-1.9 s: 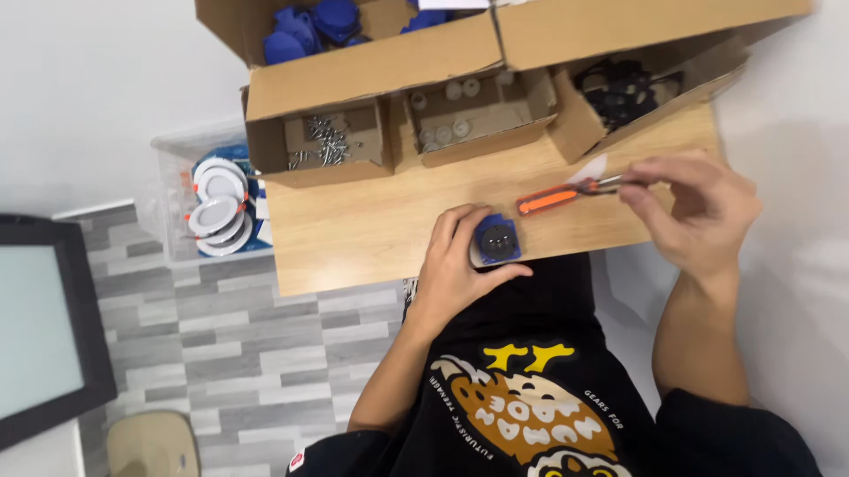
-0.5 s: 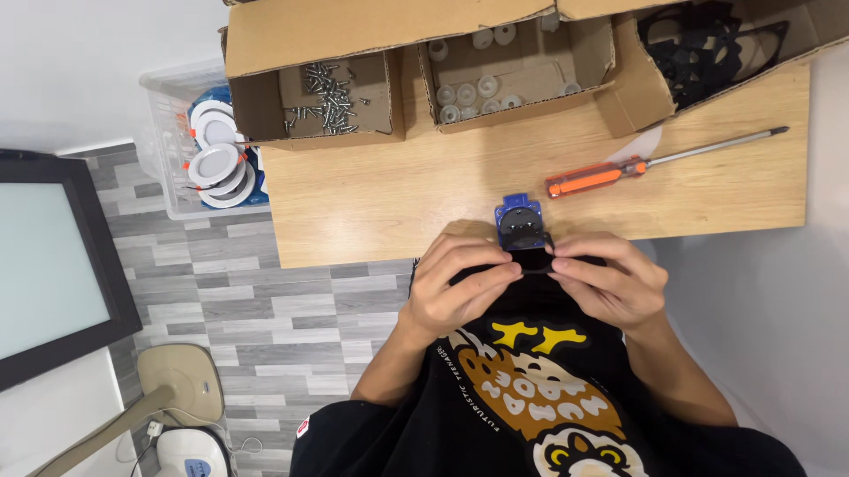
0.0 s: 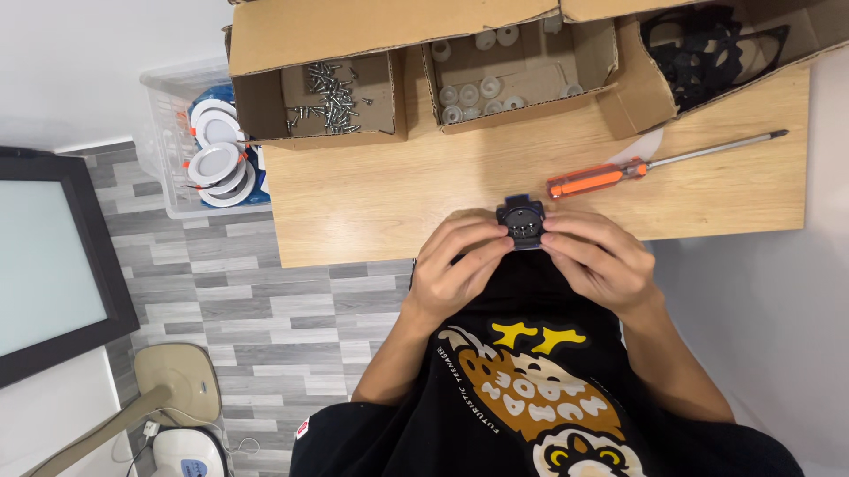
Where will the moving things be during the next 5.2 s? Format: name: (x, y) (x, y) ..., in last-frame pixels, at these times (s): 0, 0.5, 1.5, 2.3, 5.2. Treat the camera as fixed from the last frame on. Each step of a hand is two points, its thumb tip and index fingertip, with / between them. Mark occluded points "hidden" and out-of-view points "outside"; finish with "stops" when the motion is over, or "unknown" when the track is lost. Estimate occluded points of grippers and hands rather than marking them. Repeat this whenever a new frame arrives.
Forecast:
blue socket with flip cover: (521, 223) (520, 222) (522, 222) (526, 223) (504, 242)
black rubber gasket: (521, 224) (521, 222) (522, 223) (526, 222) (507, 237)
left hand: (511, 236)/(516, 239) (513, 238)/(516, 240) (515, 240)/(517, 238) (514, 242)/(517, 242) (519, 252)/(501, 204)

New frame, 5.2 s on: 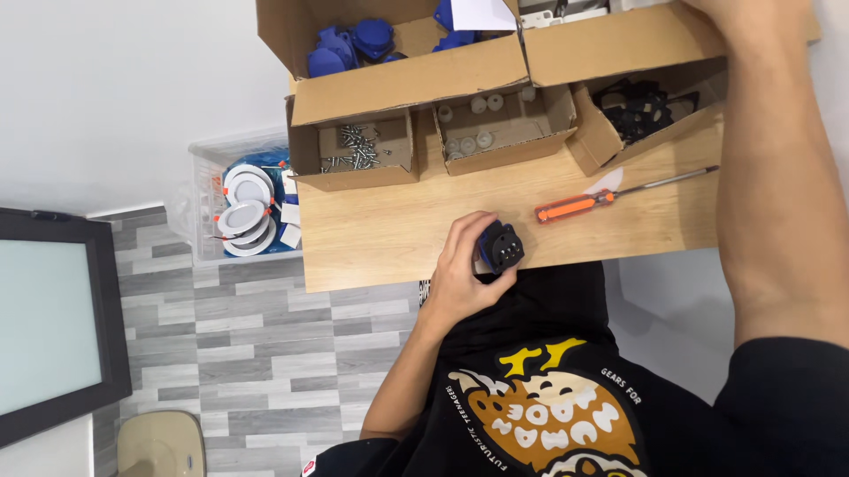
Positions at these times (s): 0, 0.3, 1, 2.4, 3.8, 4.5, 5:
blue socket with flip cover: (499, 248) (491, 245) (459, 259) (506, 248) (508, 253) (499, 244) (493, 240)
black rubber gasket: (501, 246) (494, 246) (462, 259) hidden hidden hidden hidden
white socket base box: hidden hidden (506, 254) (493, 252) (497, 261) (487, 254) (481, 258)
left hand: (512, 261)/(494, 218) (512, 264)/(476, 231) (479, 285)/(446, 230) (520, 279)/(515, 238) (527, 273)/(523, 234) (499, 262)/(491, 221) (517, 265)/(484, 227)

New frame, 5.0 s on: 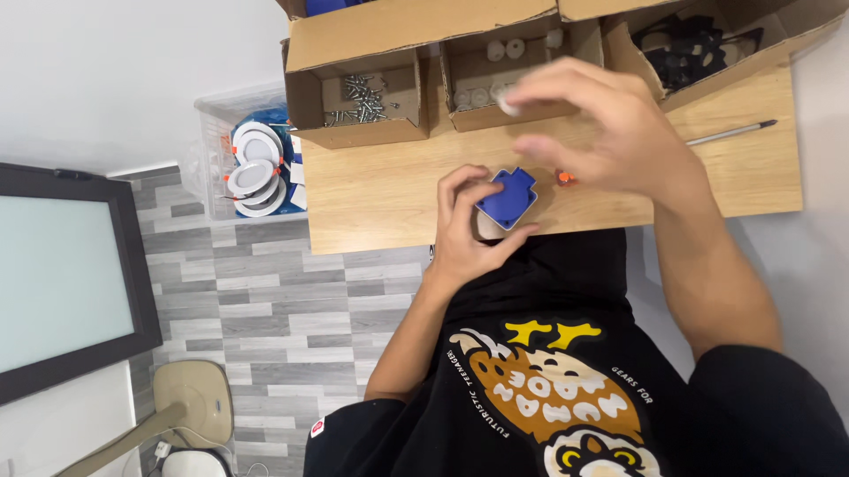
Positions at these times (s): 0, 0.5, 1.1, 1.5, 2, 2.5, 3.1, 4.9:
blue socket with flip cover: (507, 199) (508, 194) (511, 213) (520, 235) (530, 255) (524, 246) (526, 251) (520, 201)
white socket base box: (494, 219) (493, 208) (514, 212) (523, 205) (530, 220) (529, 215) (532, 220) (495, 217)
small white round plug: (508, 102) (601, 181) (557, 207) (555, 219) (562, 235) (558, 236) (563, 235) hidden
orange-handled screwdriver: (690, 143) (690, 143) (690, 143) (690, 143) (690, 143) (690, 143) (690, 143) (648, 162)
left hand: (533, 228)/(497, 185) (523, 217)/(503, 187) (520, 236)/(508, 204) (523, 247)/(522, 231) (527, 258)/(534, 260) (527, 257)/(524, 242) (529, 261)/(523, 250) (526, 224)/(510, 182)
right hand: (513, 145)/(507, 102) (586, 195)/(603, 176) (559, 214)/(562, 197) (555, 228)/(558, 212) (562, 240)/(564, 226) (556, 239)/(558, 231) (559, 244)/(562, 229) (642, 190)/(654, 168)

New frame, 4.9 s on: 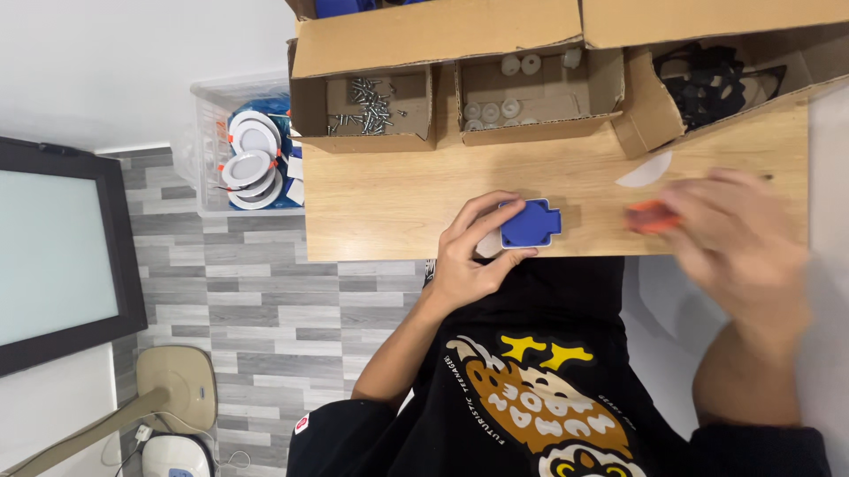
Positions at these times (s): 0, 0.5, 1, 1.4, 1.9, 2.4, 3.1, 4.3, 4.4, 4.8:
white socket base box: (501, 237) (505, 230) (503, 239) (506, 239) (511, 242) (522, 240) (522, 240) (518, 251) stops
orange-handled screwdriver: (677, 212) (620, 163) (558, 110) (433, 86) (434, 96) (669, 170) (672, 242) (691, 215) (685, 211) (660, 207)
small metal screw: hidden hidden hidden hidden hidden (458, 164) (489, 238) (584, 245) stops
left hand: (534, 247)/(521, 204) (533, 242)/(537, 206) (541, 248)/(535, 227) (531, 256)/(535, 229) (537, 258)/(554, 224) (488, 238)/(485, 199) (499, 240)/(494, 232) (546, 259)/(567, 233) (550, 259)/(567, 231) (551, 260)/(561, 209)

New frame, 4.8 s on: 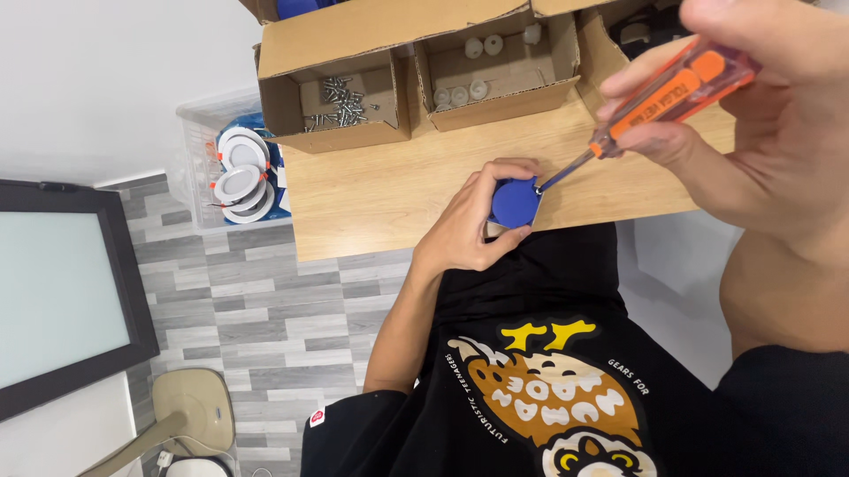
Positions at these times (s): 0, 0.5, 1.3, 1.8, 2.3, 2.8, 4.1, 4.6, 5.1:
orange-handled screwdriver: (601, 146) (580, 145) (578, 145) (578, 154) (579, 140) (590, 167) (600, 168) (583, 168) (587, 180)
small metal screw: (537, 191) (543, 190) (559, 186) hidden hidden hidden hidden hidden hidden
right hand: (628, 136)/(695, 12) (556, 146)/(584, 49) (579, 161)/(547, 70) (555, 179)/(538, 81) (551, 160)/(537, 101) (540, 206)/(554, 110) (635, 165)/(547, 131) (566, 186)/(550, 131) (566, 209)/(533, 149)

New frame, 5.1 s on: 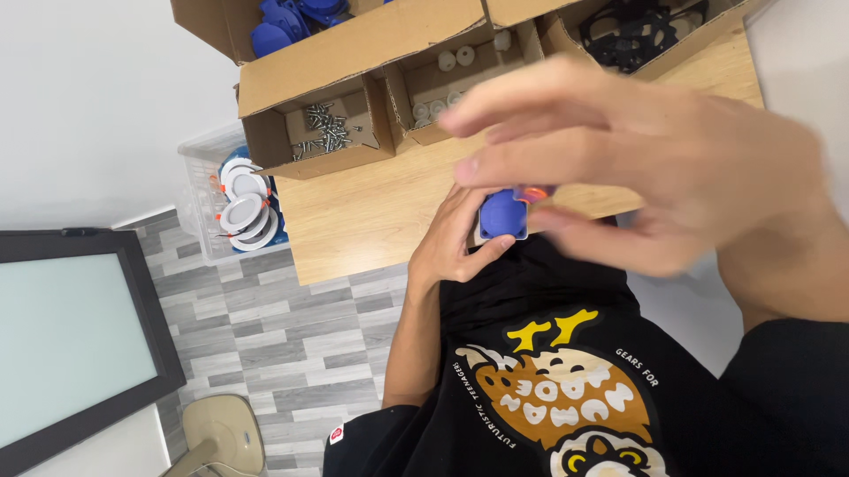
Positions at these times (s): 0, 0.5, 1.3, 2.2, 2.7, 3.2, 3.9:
blue socket with flip cover: (503, 215) (502, 217) (502, 216) (506, 214) (506, 206) (489, 181) (489, 181)
white socket base box: (479, 233) (478, 234) (483, 234) (489, 232) (489, 227) (475, 192) (475, 192)
orange-handled screwdriver: (531, 193) (538, 177) (526, 181) (540, 168) (566, 128) (504, 29) (326, 80)
left hand: (508, 236)/(512, 189) (515, 239)/(517, 185) (515, 239)/(519, 186) (521, 239)/(516, 181) (524, 229)/(517, 173) (638, 284)/(646, 266) (571, 320)/(589, 313)
right hand: (519, 221)/(470, 171) (507, 206)/(486, 156) (522, 190)/(480, 150) (530, 183)/(515, 117) (546, 144)/(554, 88) (627, 16)/outside (355, 98)/(347, 71)

